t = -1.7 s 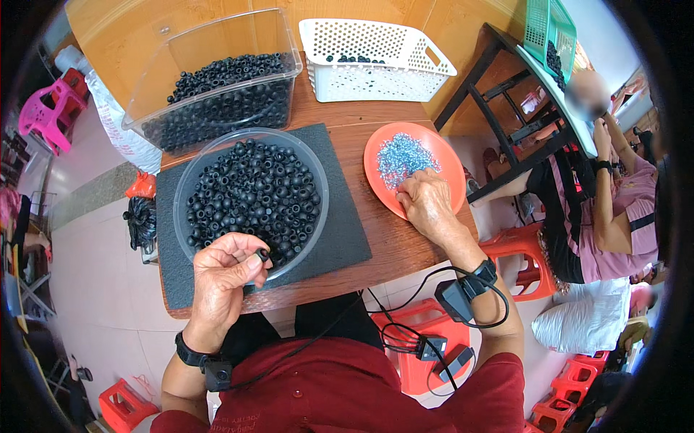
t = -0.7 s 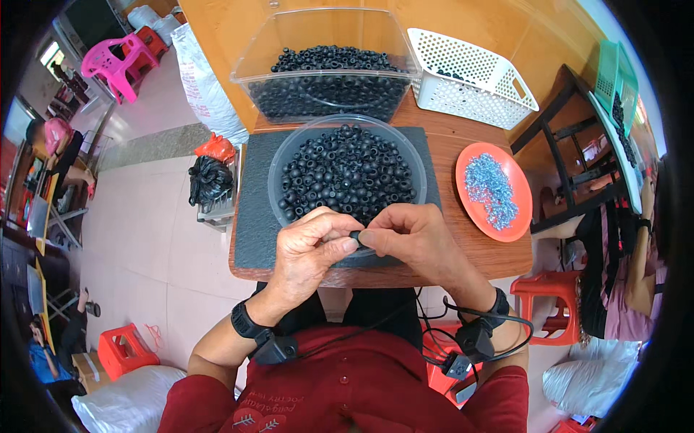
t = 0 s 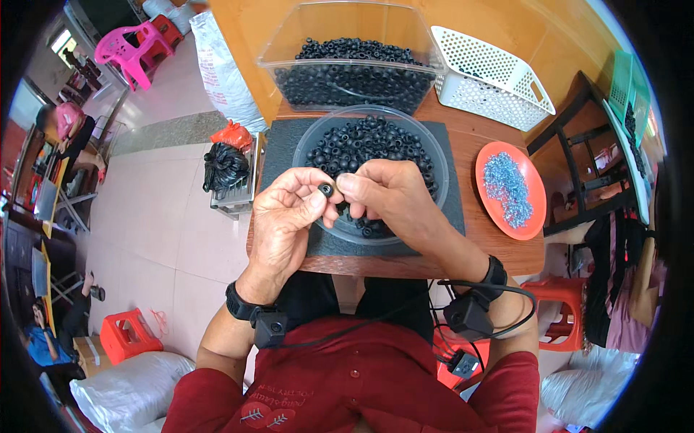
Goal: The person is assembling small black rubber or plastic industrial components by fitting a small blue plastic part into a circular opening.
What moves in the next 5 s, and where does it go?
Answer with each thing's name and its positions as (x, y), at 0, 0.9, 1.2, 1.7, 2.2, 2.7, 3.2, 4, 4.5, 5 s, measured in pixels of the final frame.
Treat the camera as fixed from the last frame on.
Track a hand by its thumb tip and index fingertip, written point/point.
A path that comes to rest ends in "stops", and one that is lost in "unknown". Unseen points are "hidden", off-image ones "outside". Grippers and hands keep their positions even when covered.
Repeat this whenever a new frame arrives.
black round plastic shell: (325, 189) (319, 198) (342, 197) (353, 204) (360, 206) (362, 207) (366, 202) (365, 204) (366, 206) hidden
small black plastic plunger: hidden hidden (348, 185) (356, 194) (364, 203) (369, 205) hidden hidden hidden hidden
left hand: (324, 193)/(325, 180) (314, 197)/(321, 192) (335, 199)/(342, 189) (347, 204)/(355, 195) (352, 207)/(361, 199) (356, 205)/(364, 199) (362, 204)/(366, 192) (365, 206)/(365, 194) (365, 209)/(367, 197) (367, 204)/(373, 201)
right hand: (344, 184)/(355, 203) (352, 210)/(347, 205) (357, 184)/(352, 178) (365, 205)/(363, 192) (371, 204)/(370, 196) (377, 205)/(378, 198) (379, 201)/(378, 192) (378, 204)/(377, 195) (378, 208)/(377, 198) (384, 207)/(383, 200)

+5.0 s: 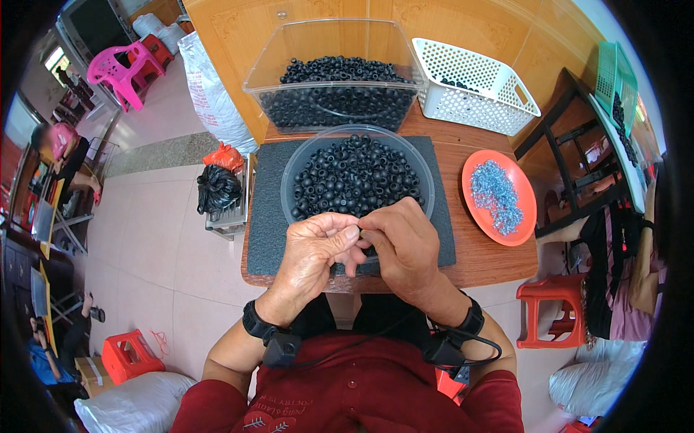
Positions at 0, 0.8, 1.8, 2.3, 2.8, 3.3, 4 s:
black round plastic shell: hidden hidden (367, 222) (479, 73) hidden hidden hidden
left hand: (354, 228)/(360, 224) (354, 223)/(357, 226) (359, 216)/(369, 230) (310, 221)/(307, 213) (328, 244)/(326, 236) (328, 245)/(330, 235) (339, 215)/(343, 204)
right hand: (371, 230)/(369, 224) (351, 243)/(364, 230) (364, 236)/(378, 237) (466, 72)/(481, 85) (467, 63)/(480, 64) (490, 211)/(489, 205) (481, 206)/(482, 201)

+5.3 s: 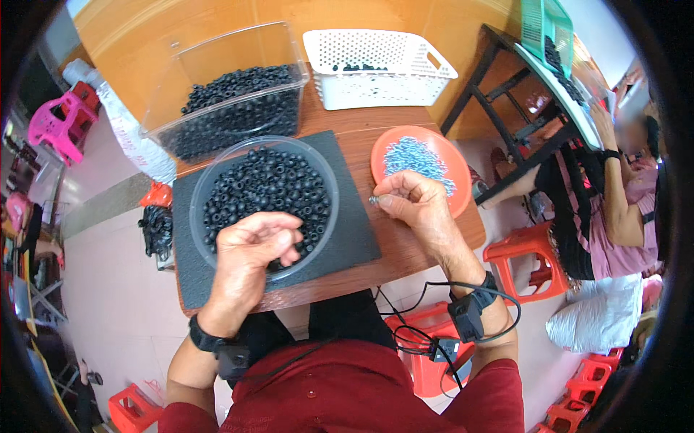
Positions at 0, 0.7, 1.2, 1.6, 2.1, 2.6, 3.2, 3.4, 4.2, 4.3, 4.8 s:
black round plastic shell: hidden (292, 225) (275, 222) (264, 231) (263, 229) (259, 232) (228, 220) (211, 228) (206, 241) (205, 239) (223, 242)
small blue spring: (373, 199) (295, 224) (295, 220) (281, 229) (266, 235) (258, 237) (223, 230) (212, 228) (207, 240) (206, 239) (224, 242)
left hand: (290, 231)/(293, 221) (286, 216)/(291, 227) (268, 217)/(278, 214) (261, 233)/(263, 216) (251, 229)/(260, 218) (250, 233)/(255, 219) (225, 225)/(232, 213) (207, 231)/(212, 220) (199, 242)/(206, 232) (199, 241)/(205, 231) (214, 242)/(222, 232)
right hand: (378, 198)/(375, 192) (303, 229)/(303, 215) (302, 223)/(302, 211) (287, 232)/(288, 222) (276, 238)/(276, 229) (270, 241)/(271, 232) (235, 220)/(241, 215) (242, 229)/(243, 225) (253, 264)/(250, 262) (253, 264)/(248, 262) (257, 242)/(248, 234)

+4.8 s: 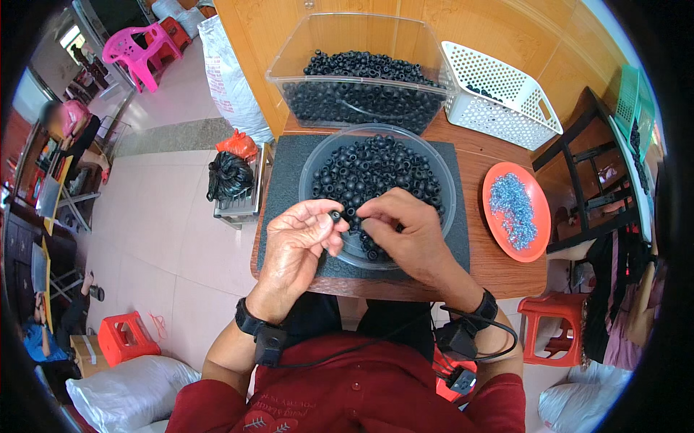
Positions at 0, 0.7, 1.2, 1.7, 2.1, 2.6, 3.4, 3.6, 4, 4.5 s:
black round plastic shell: (335, 216) (373, 229) (379, 234) (384, 234) (388, 233) (393, 232) hidden hidden hidden hidden
small black plastic plunger: (359, 220) (381, 225) hidden hidden hidden hidden hidden hidden hidden hidden
left hand: (327, 213)/(335, 206) (372, 233)/(374, 219) (377, 236)/(379, 224) (382, 234)/(386, 232) (385, 232)/(387, 231) (386, 226)/(394, 245) (304, 202)/(303, 192) (319, 218)/(317, 203) (327, 231)/(327, 217) (360, 233)/(360, 210)
right hand: (369, 227)/(364, 217) (384, 233)/(386, 219) (391, 240)/(392, 228) (395, 245)/(395, 229) (377, 252)/(391, 221) (388, 246)/(400, 231) (495, 112)/(496, 114) (504, 71)/(511, 85) (472, 106)/(472, 103) (407, 220)/(409, 218)

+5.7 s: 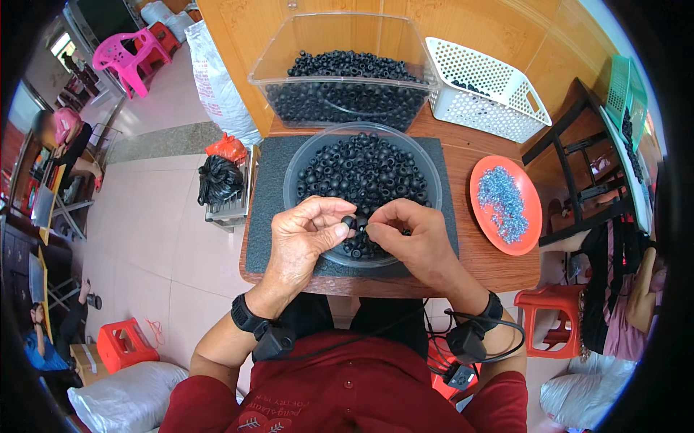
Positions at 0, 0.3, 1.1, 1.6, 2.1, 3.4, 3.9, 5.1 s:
black round plastic shell: (349, 222) (356, 217) (344, 208) (354, 220) (366, 214) (315, 204) (349, 214) (362, 218)
small blue spring: (367, 224) (371, 212) (368, 207) (359, 218) hidden (316, 204) hidden hidden
small black plastic plunger: hidden hidden hidden hidden hidden hidden (354, 208) (368, 214)
left hand: (351, 229)/(350, 207) (358, 227)/(366, 206) (348, 215)/(349, 196) (360, 229)/(358, 206) (368, 220)/(370, 205) (313, 206)/(315, 197) (346, 216)/(348, 207) (354, 217)/(361, 212)
right hand: (372, 230)/(374, 228) (378, 213)/(374, 218) (372, 206)/(372, 209) (367, 219)/(368, 219) (374, 214)/(375, 226) (343, 227)/(347, 222) (363, 207)/(356, 201) (372, 217)/(368, 206)

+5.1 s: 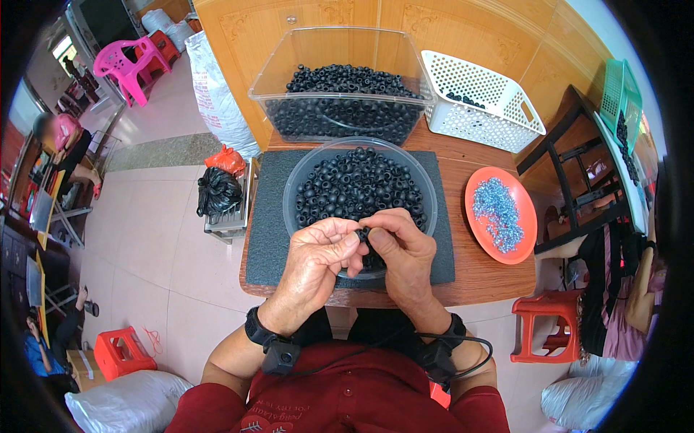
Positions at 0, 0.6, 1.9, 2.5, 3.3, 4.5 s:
left hand: (353, 233)/(360, 228) (355, 234)/(363, 230) (357, 238)/(359, 226) (356, 238)/(360, 227) (362, 235)/(370, 235) (357, 234)/(369, 250)
right hand: (370, 233)/(367, 222) (373, 237)/(374, 227) (372, 240)/(374, 231) (375, 237)/(372, 228) (376, 238)/(374, 228) (369, 249)/(371, 230)

